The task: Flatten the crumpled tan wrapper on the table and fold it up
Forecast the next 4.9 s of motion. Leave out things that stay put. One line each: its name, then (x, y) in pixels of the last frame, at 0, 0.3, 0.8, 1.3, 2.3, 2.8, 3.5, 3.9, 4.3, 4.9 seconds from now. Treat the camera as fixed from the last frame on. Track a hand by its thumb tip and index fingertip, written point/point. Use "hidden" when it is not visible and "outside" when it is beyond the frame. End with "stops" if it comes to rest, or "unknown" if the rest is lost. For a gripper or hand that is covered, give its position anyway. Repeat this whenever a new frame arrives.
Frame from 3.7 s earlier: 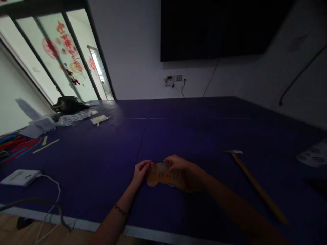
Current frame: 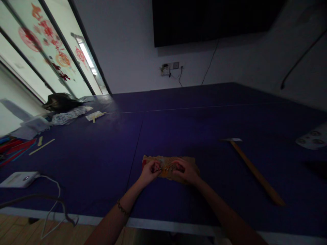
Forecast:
bunch of small metal nails: (167, 169) (167, 169) (167, 169) (167, 169) (167, 169) (165, 170) (165, 168) (165, 168) (165, 170) (151, 165)
left hand: (162, 172)/(161, 166) (160, 172)/(158, 166) (159, 171)/(156, 169) (143, 156)/(141, 160) unknown
right hand: (172, 171)/(172, 165) (172, 174)/(171, 168) (173, 167)/(174, 170) (181, 157)/(181, 164) (171, 161)/(172, 162) (170, 172)/(169, 168) (171, 166)/(171, 168) (173, 162)/(174, 166) (167, 172)/(168, 172) (175, 161)/(176, 163)

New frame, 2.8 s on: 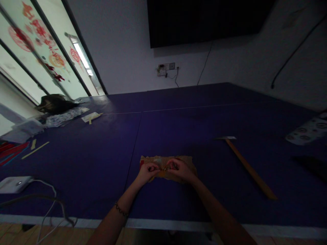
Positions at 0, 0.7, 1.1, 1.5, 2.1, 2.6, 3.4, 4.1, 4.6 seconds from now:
bunch of small metal nails: (163, 169) (163, 167) (163, 167) (163, 169) (149, 164) (150, 167) (153, 171) (156, 169) (153, 168)
left hand: (161, 171)/(159, 170) (158, 166)/(157, 167) (152, 160)/(153, 165) (164, 174)/(163, 169) (150, 160)/(149, 162) (145, 158)/(142, 165) (154, 162)/(156, 170) (154, 162)/(155, 172) (135, 156)/(137, 159)
right hand: (168, 171)/(167, 167) (169, 165)/(169, 167) (171, 161)/(172, 165) (166, 171)/(166, 171) (172, 160)/(173, 162) (183, 155)/(183, 157) (158, 158)/(161, 162) (155, 162)/(159, 165) (163, 154)/(165, 157)

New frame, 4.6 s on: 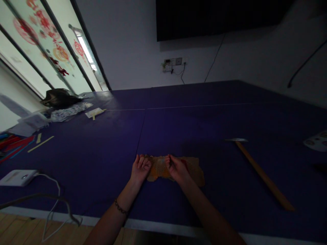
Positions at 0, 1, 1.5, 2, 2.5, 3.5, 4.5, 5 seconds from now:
bunch of small metal nails: (158, 169) (153, 168) (153, 167) (154, 166) (154, 165) (161, 162) stops
left hand: (139, 155)/(141, 158) (152, 159)/(157, 161) (149, 156)/(159, 158) (148, 156)/(155, 159) (150, 156)/(159, 156) (162, 171)/(165, 171) (161, 169)/(163, 170) (161, 169)/(162, 170)
right hand: (168, 154)/(170, 157) (157, 162)/(155, 162) (153, 164)/(150, 163) (153, 164)/(150, 162) (154, 167)/(153, 171) (159, 165)/(159, 169) (161, 164)/(156, 158) (162, 165)/(156, 158)

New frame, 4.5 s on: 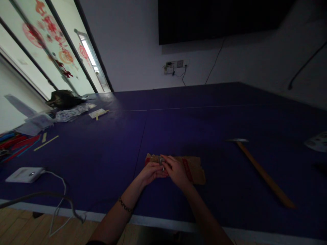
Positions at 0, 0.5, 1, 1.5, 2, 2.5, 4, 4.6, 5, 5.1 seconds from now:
bunch of small metal nails: (162, 164) (161, 163) (162, 163) (162, 162) (111, 169) (115, 174) (117, 175) (115, 179) stops
left hand: (164, 168)/(165, 169) (164, 167)/(164, 169) (164, 168)/(164, 169) (163, 165)/(163, 168) (108, 175)/(110, 177) (111, 178)/(113, 180) (116, 179)/(112, 182) (169, 193)/(171, 185) (169, 192)/(172, 183) (166, 190)/(165, 178)
right hand: (164, 163)/(158, 157) (164, 163)/(158, 157) (163, 163)/(156, 156) (166, 162)/(163, 151) (168, 162)/(165, 156) (163, 166)/(160, 161) (160, 170)/(157, 168) (172, 167)/(171, 159) stops

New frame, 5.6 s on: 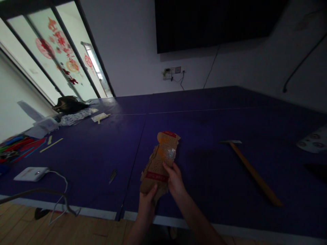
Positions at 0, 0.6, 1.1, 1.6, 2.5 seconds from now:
torn tan cardboard piece with red stripes: (160, 163) (136, 151) (126, 148) (118, 146) (119, 147)
left hand: (155, 185)/(147, 173) (131, 169)/(128, 162) unknown
right hand: (164, 163)/(165, 159) (157, 171)/(158, 167) (160, 185)/(159, 183) (161, 187)/(158, 184) (164, 185)/(162, 179)

